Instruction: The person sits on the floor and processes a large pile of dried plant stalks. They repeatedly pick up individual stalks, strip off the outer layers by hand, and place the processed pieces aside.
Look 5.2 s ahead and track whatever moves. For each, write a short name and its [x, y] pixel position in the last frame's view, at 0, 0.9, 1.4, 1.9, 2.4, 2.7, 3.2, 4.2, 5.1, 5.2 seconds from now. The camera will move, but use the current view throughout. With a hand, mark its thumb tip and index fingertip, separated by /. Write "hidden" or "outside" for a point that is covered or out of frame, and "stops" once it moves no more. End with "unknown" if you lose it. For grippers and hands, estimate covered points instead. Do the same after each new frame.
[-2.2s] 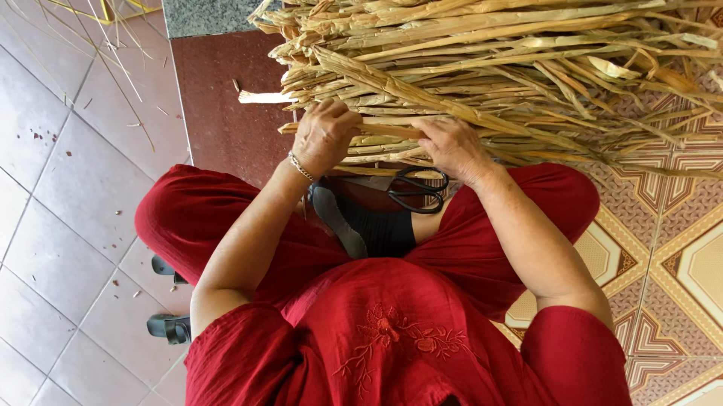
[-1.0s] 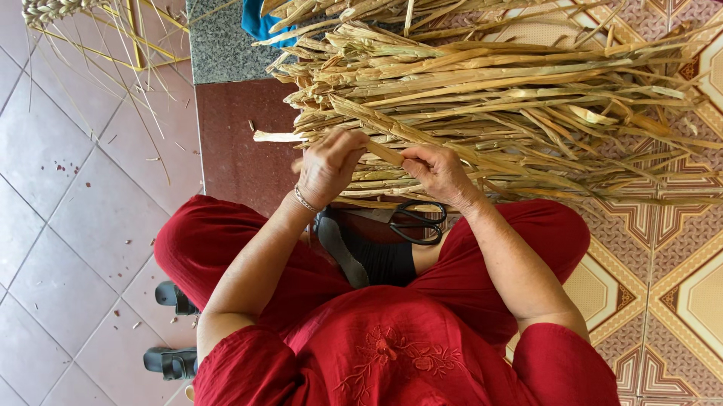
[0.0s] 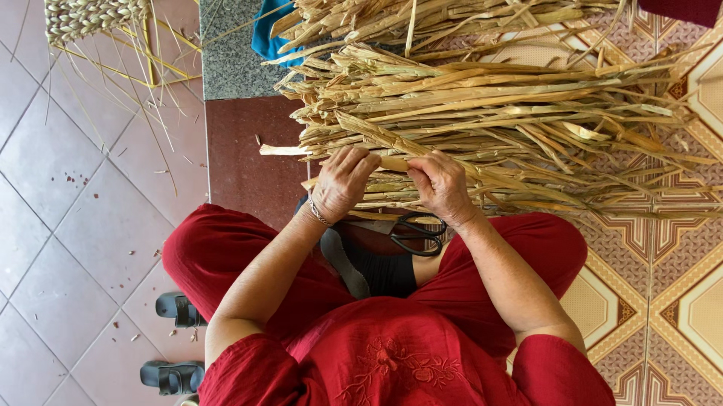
dried tan plant stalk: [412, 167] [426, 171] [428, 168] [422, 161] [426, 158] [420, 163] [411, 161] [424, 169] stops
left hand: [375, 163]/[376, 157] [413, 180]/[409, 157] [416, 171]/[414, 161] [387, 155]/[388, 152] [346, 155]/[352, 132] [361, 150]/[362, 138] [373, 167]/[372, 180] [401, 180]/[403, 160] [409, 167]/[405, 165] [405, 161]/[401, 161]
right hand: [406, 167]/[410, 162] [418, 159]/[412, 158] [421, 159]/[417, 160] [410, 168]/[412, 153] [421, 161]/[417, 158] [414, 166]/[404, 162] [413, 154]/[409, 154] [421, 158]/[419, 157] [416, 164]/[414, 163] [410, 167]/[409, 166]

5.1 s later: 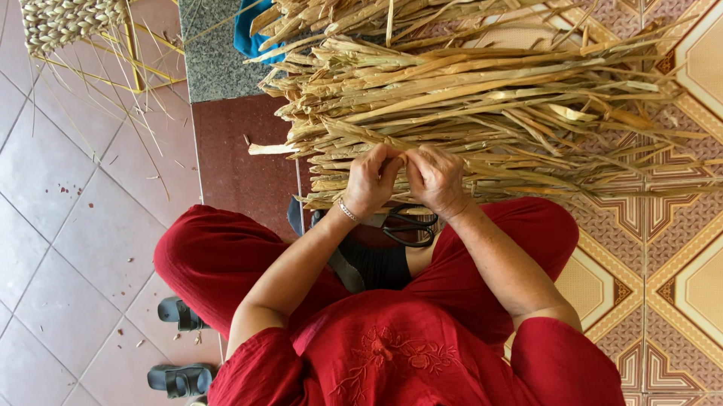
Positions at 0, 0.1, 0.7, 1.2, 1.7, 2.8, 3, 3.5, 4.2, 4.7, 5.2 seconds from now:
dried tan plant stalk: [418, 161] [413, 162] [426, 132] [449, 136] hidden hidden hidden hidden hidden hidden hidden
dried golden plant stalk: hidden hidden hidden hidden [410, 156] [400, 175] [389, 160] [382, 157] [384, 174] stops
left hand: [399, 159]/[395, 157] [394, 153]/[390, 153] [291, 148]/[283, 145] [362, 128]/[363, 126] [352, 182]/[353, 178] [342, 174]/[343, 162] [326, 169]/[329, 147] [334, 161]/[336, 167] [334, 162]/[339, 143] [351, 172]/[354, 185] [344, 171]/[347, 159]
right hand: [406, 156]/[404, 154] [400, 159]/[400, 158] [472, 125]/[471, 135] [487, 143]/[490, 141] [439, 140]/[437, 138] [405, 191]/[406, 172] [396, 176]/[392, 154] [393, 152]/[390, 154] [389, 177]/[384, 179] [388, 165]/[382, 165] [378, 178]/[380, 171]

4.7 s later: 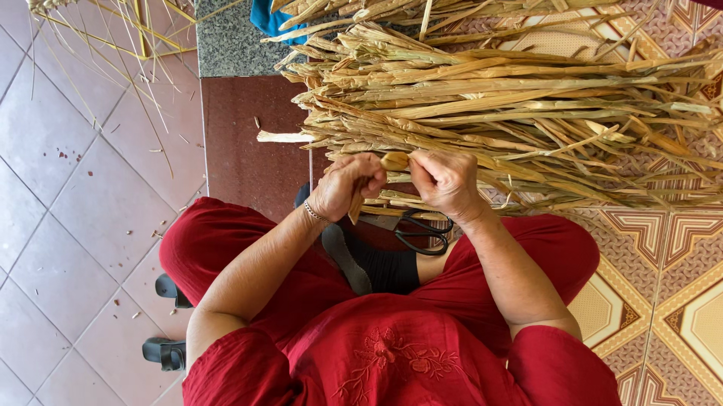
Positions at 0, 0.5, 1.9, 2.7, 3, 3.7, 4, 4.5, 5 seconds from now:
dried golden plant stalk: [412, 162] [411, 167] [419, 172] [430, 163] [422, 158] [419, 154] [418, 158] [423, 165] [420, 167]
left hand: [376, 161]/[377, 174] [370, 159]/[376, 147] [401, 170]/[399, 162] [381, 153]/[398, 126] [375, 150]/[382, 131] [383, 155]/[379, 146] [379, 157]/[385, 150] [400, 171]/[404, 149] [401, 164]/[400, 155]
right hand: [416, 157]/[410, 157] [402, 170]/[405, 163] [408, 169]/[407, 165] [430, 166]/[427, 159] [426, 165]/[420, 160] [414, 157]/[415, 144] [417, 158]/[417, 151] [420, 156]/[416, 151] [414, 159]/[411, 160]

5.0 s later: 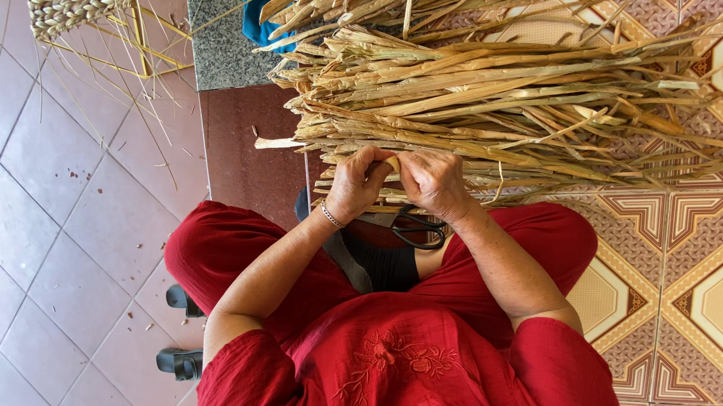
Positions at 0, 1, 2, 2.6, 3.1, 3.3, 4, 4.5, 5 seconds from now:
dried golden plant stalk: [409, 165] [401, 138] [481, 132] hidden hidden hidden hidden hidden hidden
long pale dried plant stalk: hidden hidden hidden [413, 191] [447, 138] [456, 105] [447, 109] [439, 112] [439, 122]
left hand: [390, 164]/[389, 155] [246, 165]/[228, 149] [353, 132]/[356, 104] [361, 198]/[364, 179] [366, 149]/[361, 152] [372, 119]/[372, 112] [356, 111]/[355, 88] [356, 122]/[358, 109] [346, 113]/[353, 128]
right hand: [402, 158]/[399, 159] [442, 129]/[444, 140] [517, 135]/[522, 141] [428, 197]/[426, 194] [451, 140]/[450, 142] [461, 105]/[465, 103] [421, 116]/[418, 108] [424, 115]/[418, 116] [410, 121]/[404, 120]

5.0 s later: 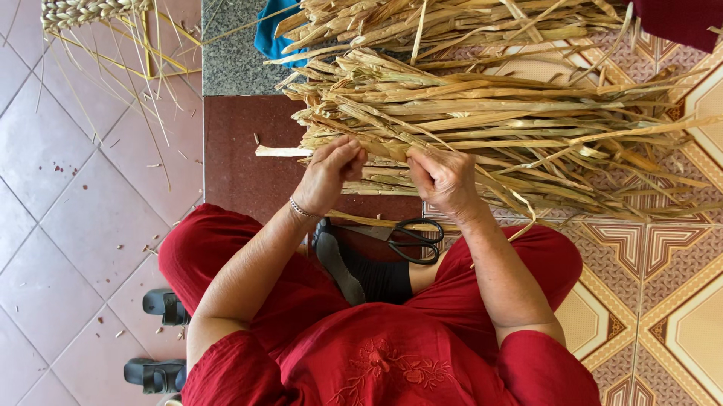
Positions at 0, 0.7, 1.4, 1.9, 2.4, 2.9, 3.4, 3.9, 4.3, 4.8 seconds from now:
long pale dried plant stalk: [441, 158] [444, 164] [467, 200] hidden hidden hidden hidden hidden hidden hidden
dried olive-tan plant stalk: hidden hidden hidden [454, 192] [458, 192] [432, 186] [440, 172] [427, 173] [420, 177] [417, 187]
left hand: [353, 143]/[358, 157] [373, 158]/[373, 127] [374, 159]/[381, 130] [361, 203]/[363, 186] [351, 191]/[354, 189] [359, 178]/[358, 183] [373, 174]/[373, 144] [361, 172]/[373, 154] [372, 181]/[371, 181] [376, 174]/[371, 158]
right hand: [413, 154]/[408, 153] [431, 170]/[428, 160] [445, 208]/[446, 206] [482, 193]/[485, 179] [533, 194]/[538, 180] [432, 191]/[433, 179] [451, 176]/[448, 177] [418, 183]/[413, 168] [419, 174]/[418, 174] [407, 188]/[406, 179]

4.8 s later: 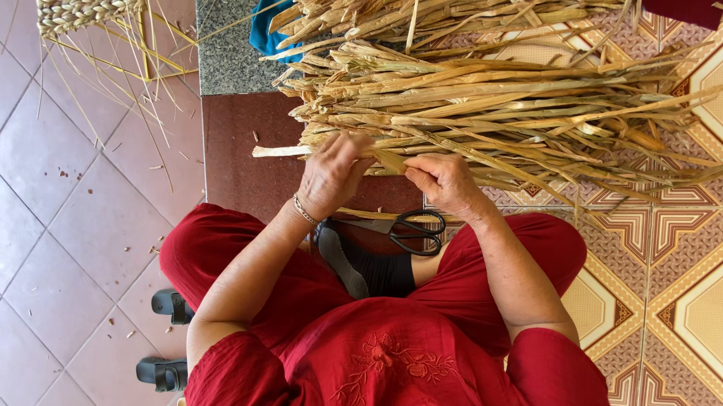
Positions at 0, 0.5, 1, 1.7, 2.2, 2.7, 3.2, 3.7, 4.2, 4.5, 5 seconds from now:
dried olive-tan plant stalk: [416, 169] [416, 165] [413, 171] [415, 164] [430, 161] [429, 169] [426, 168] stops
left hand: [373, 157]/[368, 141] [389, 172]/[386, 176] [403, 182]/[401, 157] [382, 164]/[387, 157] [390, 171]/[393, 134] [383, 163]/[383, 161] [389, 162]/[384, 145] [403, 185]/[403, 186] [418, 188]/[418, 160] [418, 181]/[418, 164] [417, 171]/[413, 169]
right hand: [405, 171]/[405, 162] [416, 160]/[412, 157] [413, 166]/[409, 157] [417, 169]/[417, 153] [433, 173]/[428, 152] [435, 170]/[434, 164] [422, 169]/[424, 160] [430, 163]/[428, 161] [426, 168]/[424, 160] stops

